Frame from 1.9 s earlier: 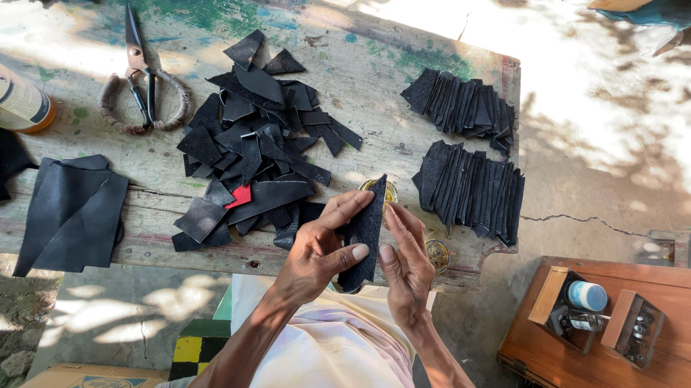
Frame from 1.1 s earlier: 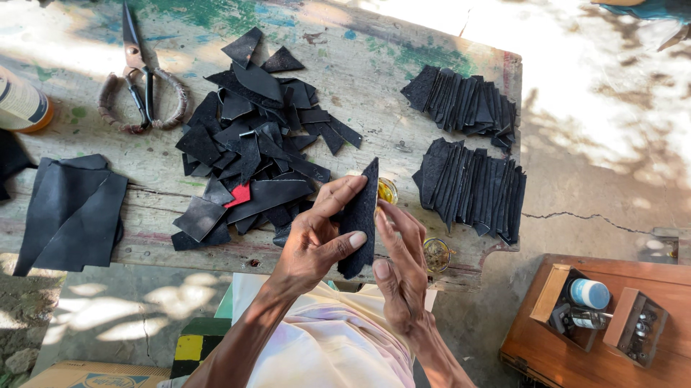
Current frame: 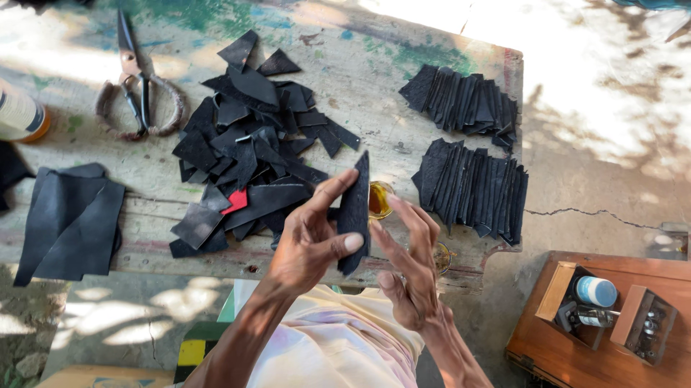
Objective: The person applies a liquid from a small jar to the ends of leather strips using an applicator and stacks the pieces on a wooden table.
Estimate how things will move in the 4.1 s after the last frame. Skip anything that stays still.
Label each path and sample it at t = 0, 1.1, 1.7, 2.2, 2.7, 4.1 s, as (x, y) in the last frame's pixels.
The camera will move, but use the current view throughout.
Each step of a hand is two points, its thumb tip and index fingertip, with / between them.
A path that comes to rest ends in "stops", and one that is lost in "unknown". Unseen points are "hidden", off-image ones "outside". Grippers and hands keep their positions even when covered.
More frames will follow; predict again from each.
long pointed black leather piece: (354, 213) (426, 98) (404, 92) stops
rectangular black leather piece: (297, 98) (297, 98) hidden hidden (259, 76) (323, 176)
left hand: (364, 245)/(355, 177) (413, 105)/(420, 82) (280, 99)/(288, 81) (262, 115)/(264, 93) (245, 66)/(239, 59) (316, 192)/(298, 159)
right hand: (385, 273)/(371, 227) (425, 228)/(423, 203) (394, 215)/(366, 200) (395, 221)/(370, 214) (394, 219)/(371, 214) (403, 219)/(373, 215)

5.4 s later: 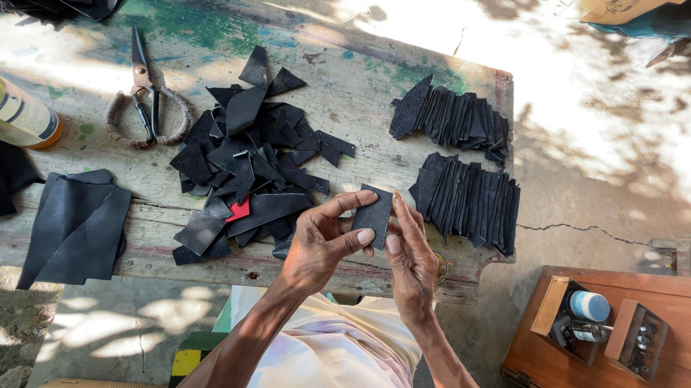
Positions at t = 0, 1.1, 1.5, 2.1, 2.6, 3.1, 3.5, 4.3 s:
rectangular black leather piece: (373, 217) (345, 201) (341, 209) (356, 210) (388, 86) (418, 102) (419, 102) (405, 106)
narrow black leather strip: (338, 144) (338, 144) (338, 144) (338, 144) (338, 144) (338, 144) (338, 144) (339, 158)
left hand: (371, 236)/(373, 198) (343, 213)/(335, 182) (339, 209)/(323, 165) (359, 221)/(360, 193) (382, 98)/(390, 59) (417, 98)/(424, 70) (419, 104)/(419, 75) (329, 152)/(336, 148)
right hand: (391, 239)/(399, 200) (409, 230)/(384, 219) (407, 218)/(389, 218) (391, 234)/(399, 185) (408, 238)/(407, 211) (414, 236)/(396, 220) (417, 233)/(400, 219) (407, 231)/(387, 229)

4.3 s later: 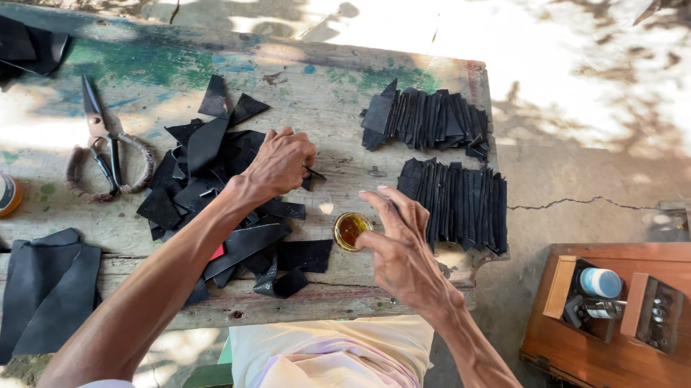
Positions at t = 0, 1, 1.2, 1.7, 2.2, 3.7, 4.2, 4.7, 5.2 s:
narrow black leather strip: (314, 174) (310, 232) (311, 232) (327, 239) (312, 237) hidden (122, 200) (118, 224) (118, 224)
small angular black leather piece: (159, 208) (159, 208) (159, 208) (159, 208) (159, 208) (159, 208) (159, 208) (157, 212) (301, 268)
left hand: (299, 172)/(305, 167) (299, 241)/(293, 239) (303, 245)/(293, 228) (319, 252)/(301, 219) (298, 269)/(293, 238) (157, 207)/(138, 198) (115, 225)/(74, 199) (163, 218)/(141, 206) (301, 290)/(297, 249)
right hand: (382, 246)/(361, 246) (382, 238)/(363, 240) (376, 237)/(362, 235) (339, 268)/(364, 211) (363, 244)/(352, 223) (304, 280)/(291, 242) (339, 249)/(321, 238) (372, 244)/(350, 239) (336, 274)/(334, 235)

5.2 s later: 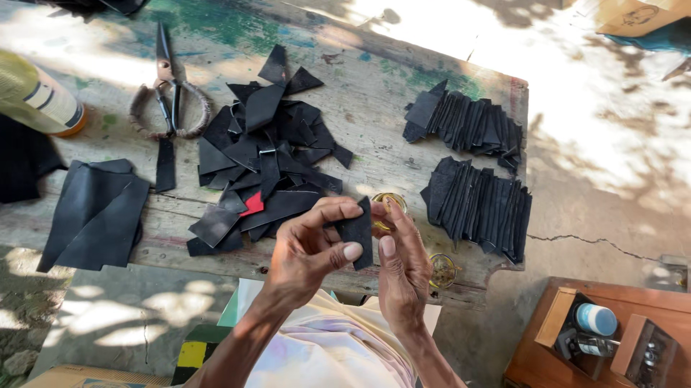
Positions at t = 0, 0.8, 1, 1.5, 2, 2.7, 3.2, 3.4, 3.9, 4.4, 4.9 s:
small angular black leather piece: (356, 230) (365, 236) (360, 228) (360, 227) (358, 226) (377, 230) (414, 119) (427, 112) (422, 116) stops
long wide black leather strip: (340, 230) (340, 230) (340, 230) (340, 230) (340, 230) (340, 230) (340, 230) (340, 230) (340, 230) (340, 230) (335, 247)
left hand: (356, 249)/(356, 211) (369, 253)/(371, 207) (365, 244)/(365, 200) (365, 245)/(366, 201) (365, 242)/(365, 198) (378, 246)/(382, 204) (423, 126)/(428, 107) (432, 117)/(441, 101) (417, 100)/(423, 82) (338, 157)/(350, 140) (326, 237)/(330, 231)
right hand: (387, 242)/(391, 206) (391, 249)/(390, 212) (382, 263)/(379, 233) (385, 259)/(379, 233) (399, 261)/(381, 246) (411, 258)/(396, 240) (460, 246)/(467, 220) (457, 251)/(465, 226) (444, 238)/(430, 214) (424, 236)/(396, 218) (425, 246)/(399, 232)

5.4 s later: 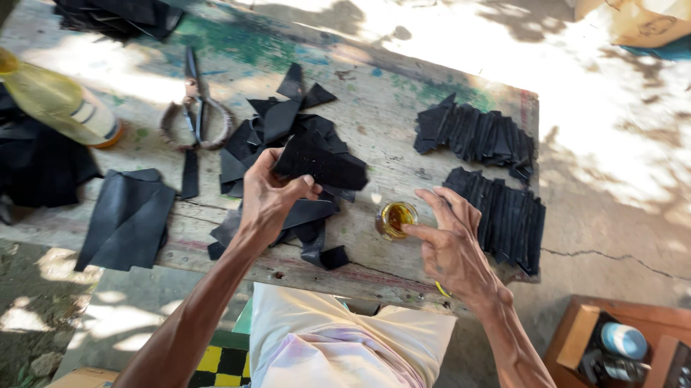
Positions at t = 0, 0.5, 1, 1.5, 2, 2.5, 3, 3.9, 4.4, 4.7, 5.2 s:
long wide black leather strip: (322, 165) (312, 181) (360, 238) (397, 255) (394, 246) (388, 231) (383, 222) (390, 254) (369, 208) (440, 167) (449, 201)
left hand: (309, 178)/(304, 161) (302, 209)/(289, 187) (354, 250)/(362, 220) (397, 286)/(400, 228) (396, 274)/(395, 217) (396, 261)/(385, 203) (392, 250)/(378, 195) (383, 278)/(392, 221) (378, 217)/(378, 178) (439, 168)/(451, 152) (451, 202)/(460, 189)
right hand: (430, 246)/(405, 230) (429, 244)/(405, 229) (449, 245)/(438, 231) (422, 252)/(437, 215) (416, 274)/(418, 241) (413, 288)/(410, 260) (410, 301)/(406, 274) (427, 249)/(436, 205) (402, 251)/(445, 196) (419, 273)/(422, 243) (434, 267)/(425, 247)

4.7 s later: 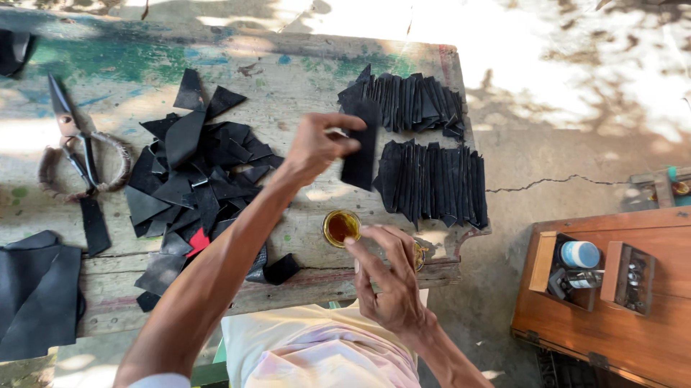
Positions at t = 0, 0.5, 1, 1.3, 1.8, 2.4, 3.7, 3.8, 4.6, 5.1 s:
long wide black leather strip: (361, 143) (385, 172) (392, 168) (379, 173) stops
small tapered black leather piece: (281, 161) (281, 161) (281, 161) (267, 152) (236, 133) (213, 173) (325, 239) (319, 234) (324, 231) (320, 226)
left hand: (356, 145)/(364, 125) (383, 174)/(389, 159) (385, 176)/(389, 160) (303, 145)/(305, 141) (243, 143)/(242, 130) (223, 179)/(214, 151) (309, 266)/(301, 218) (304, 260)/(296, 213) (311, 261)/(302, 210) (309, 256)/(296, 206)
right hand: (358, 261)/(348, 233) (371, 251)/(356, 234) (370, 237)/(357, 231) (371, 237)/(357, 233) (371, 242)/(349, 234) (369, 246)/(340, 238) (331, 271)/(326, 227) (327, 284)/(318, 244) (336, 292)/(322, 257) (329, 287)/(322, 260)

